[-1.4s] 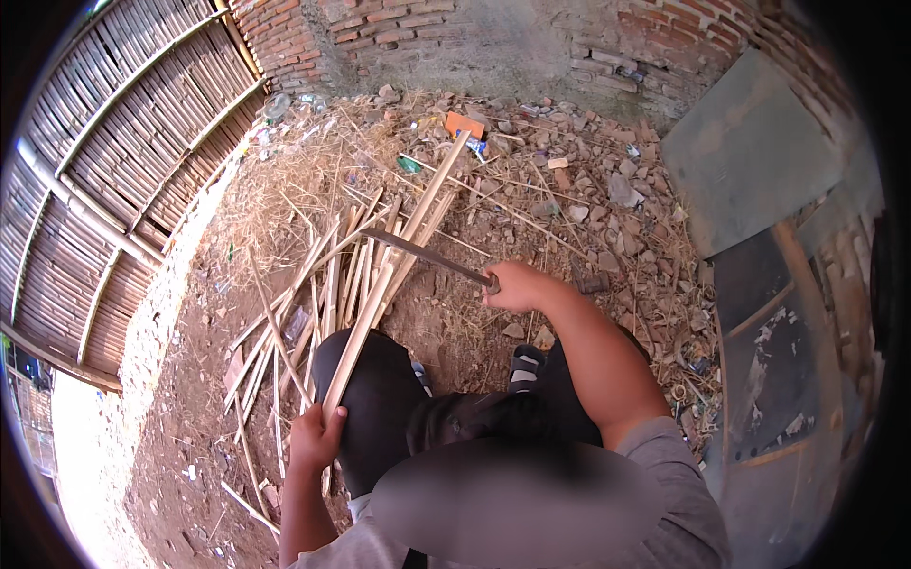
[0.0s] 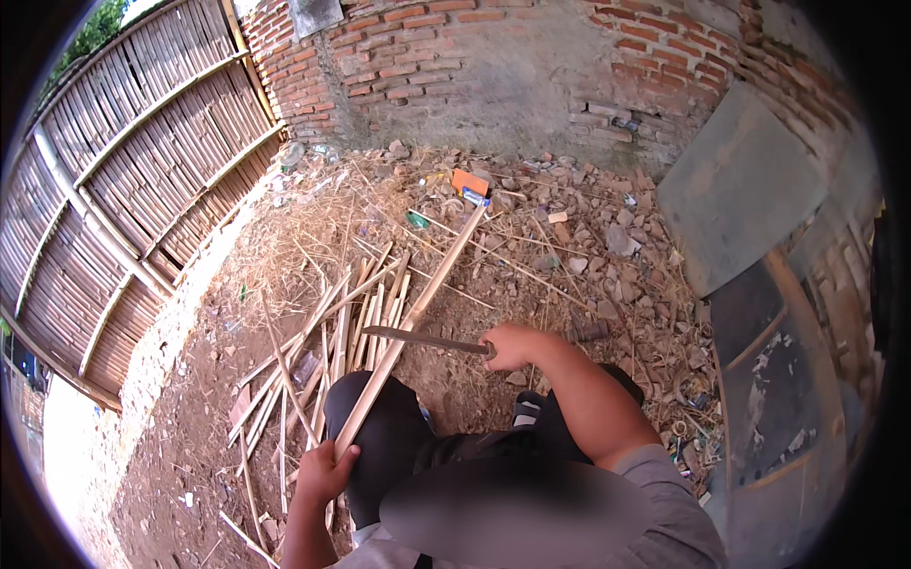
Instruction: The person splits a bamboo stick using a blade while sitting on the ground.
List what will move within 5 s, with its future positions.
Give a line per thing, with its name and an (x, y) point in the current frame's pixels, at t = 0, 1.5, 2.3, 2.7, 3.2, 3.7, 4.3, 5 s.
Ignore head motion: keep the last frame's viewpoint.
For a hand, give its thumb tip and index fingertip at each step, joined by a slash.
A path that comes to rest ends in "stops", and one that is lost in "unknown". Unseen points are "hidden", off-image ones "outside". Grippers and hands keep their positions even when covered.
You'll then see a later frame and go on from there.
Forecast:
machete: (430, 340) (435, 326) (448, 312) (428, 337) (432, 332) (461, 295) (441, 320) (447, 310)
right hand: (491, 370)/(487, 353) (489, 365)/(489, 355) (496, 349)/(501, 337) (489, 363)/(488, 341) (487, 360)/(491, 340) (503, 344)/(513, 329) (493, 356)/(497, 340) (494, 355)/(498, 344)

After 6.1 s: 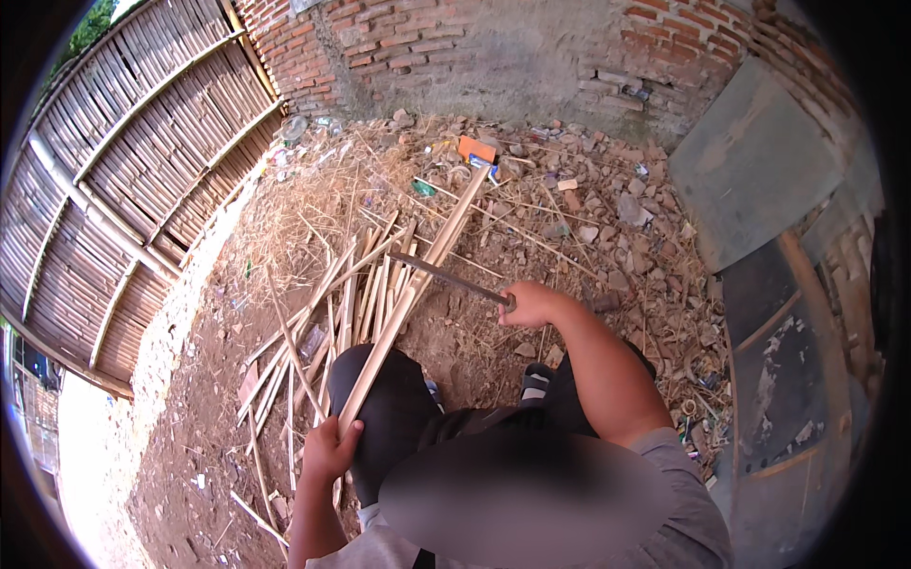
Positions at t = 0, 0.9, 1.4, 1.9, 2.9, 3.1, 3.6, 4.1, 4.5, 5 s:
machete: (453, 279) (451, 277) (449, 278) (449, 276) (436, 296) (466, 265) (468, 259) (466, 257) (429, 310) (434, 303)
right hand: (503, 325)/(507, 315) (499, 326)/(503, 316) (496, 325)/(501, 314) (495, 327)/(500, 316) (498, 324)/(500, 307) (516, 310)/(521, 295) (512, 311)/(516, 287) (507, 311)/(515, 297) (489, 341)/(489, 321) (494, 335)/(492, 317)

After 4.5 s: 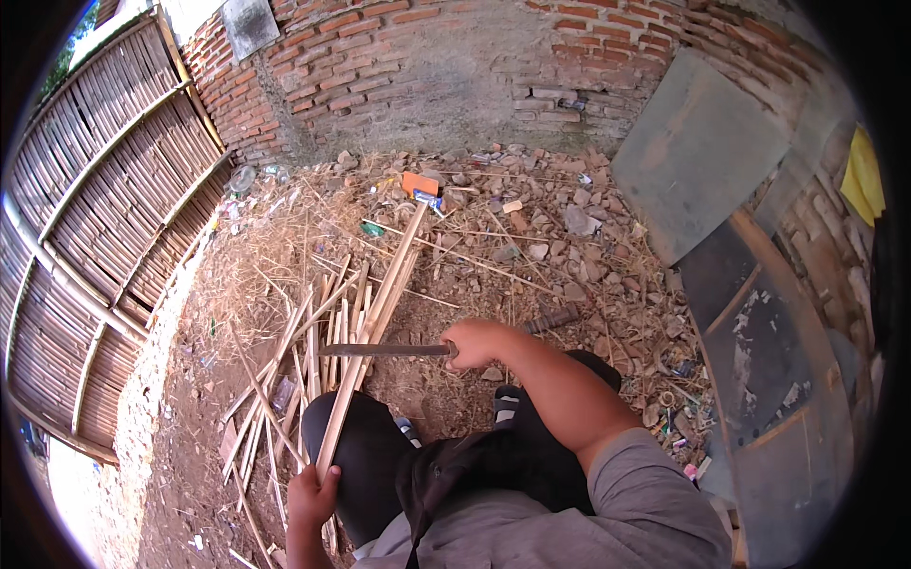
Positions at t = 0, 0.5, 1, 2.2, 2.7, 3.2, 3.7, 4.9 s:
machete: (389, 350) (393, 342) (410, 296) (417, 297) (397, 329) (390, 342) (408, 304) (404, 317)
right hand: (451, 372)/(449, 352) (456, 366)/(452, 348) (461, 342)/(466, 326) (467, 343)/(471, 331) (458, 354)/(456, 342) (452, 369)/(453, 357) (460, 347)/(464, 333) (462, 352)/(462, 338)

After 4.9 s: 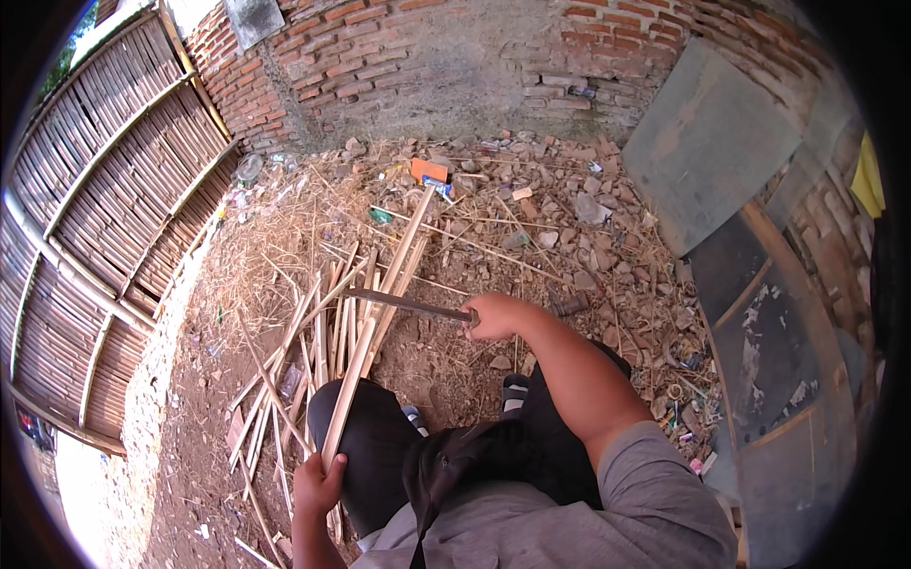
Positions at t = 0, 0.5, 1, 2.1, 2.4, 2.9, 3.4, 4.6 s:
machete: (411, 304) (421, 288) (404, 314) (394, 331) (414, 291) (417, 287) (394, 335) (411, 295)
right hand: (470, 341)/(469, 326) (475, 333)/(474, 317) (474, 341)/(470, 325) (461, 351)/(457, 335) (469, 330)/(471, 306) (469, 328)/(472, 307) (460, 357)/(458, 338) (465, 335)/(468, 316)

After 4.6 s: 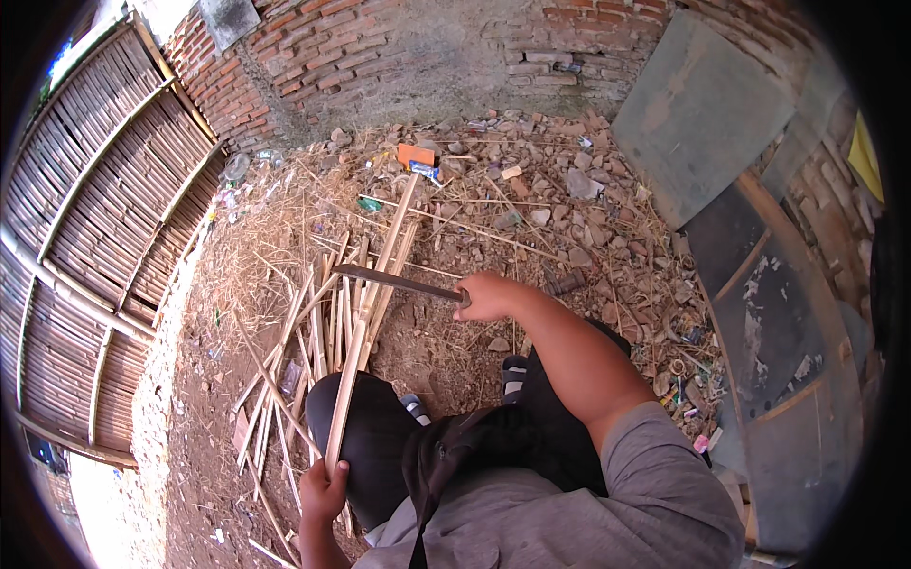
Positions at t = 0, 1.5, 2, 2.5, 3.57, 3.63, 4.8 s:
machete: (401, 282) (398, 283) (397, 282) (395, 281) (403, 280) (412, 263) (407, 270)

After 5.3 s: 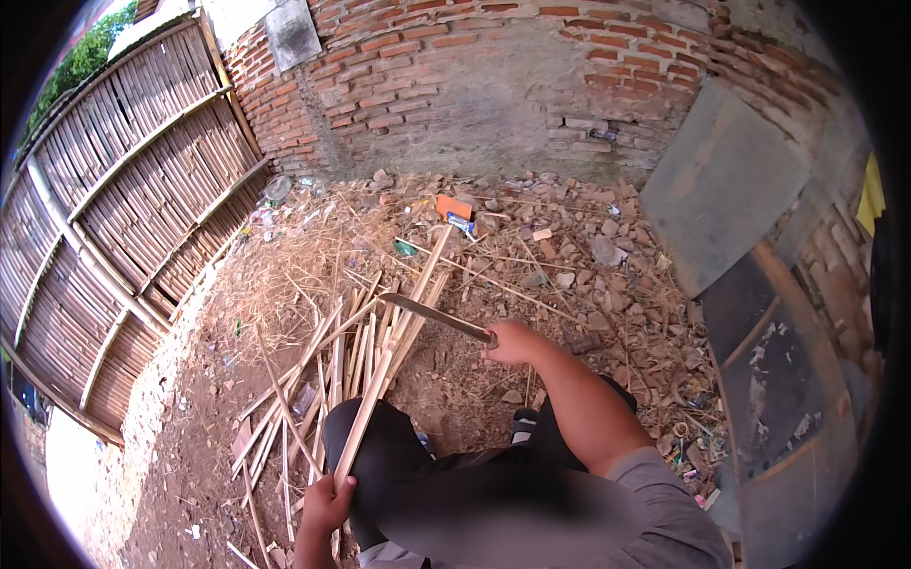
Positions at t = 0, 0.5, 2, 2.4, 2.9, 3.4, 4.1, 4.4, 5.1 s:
machete: (438, 316) (416, 361) (438, 324) (421, 352) (448, 312) (422, 353) (429, 348) (425, 347) (419, 346)
right hand: (484, 361)/(489, 349) (477, 384)/(474, 368) (485, 367)/(487, 357) (480, 383)/(478, 371) (490, 356)/(497, 348) (478, 379)/(478, 364) (482, 379)/(483, 369) (479, 381)/(480, 368) (474, 383)/(475, 367)

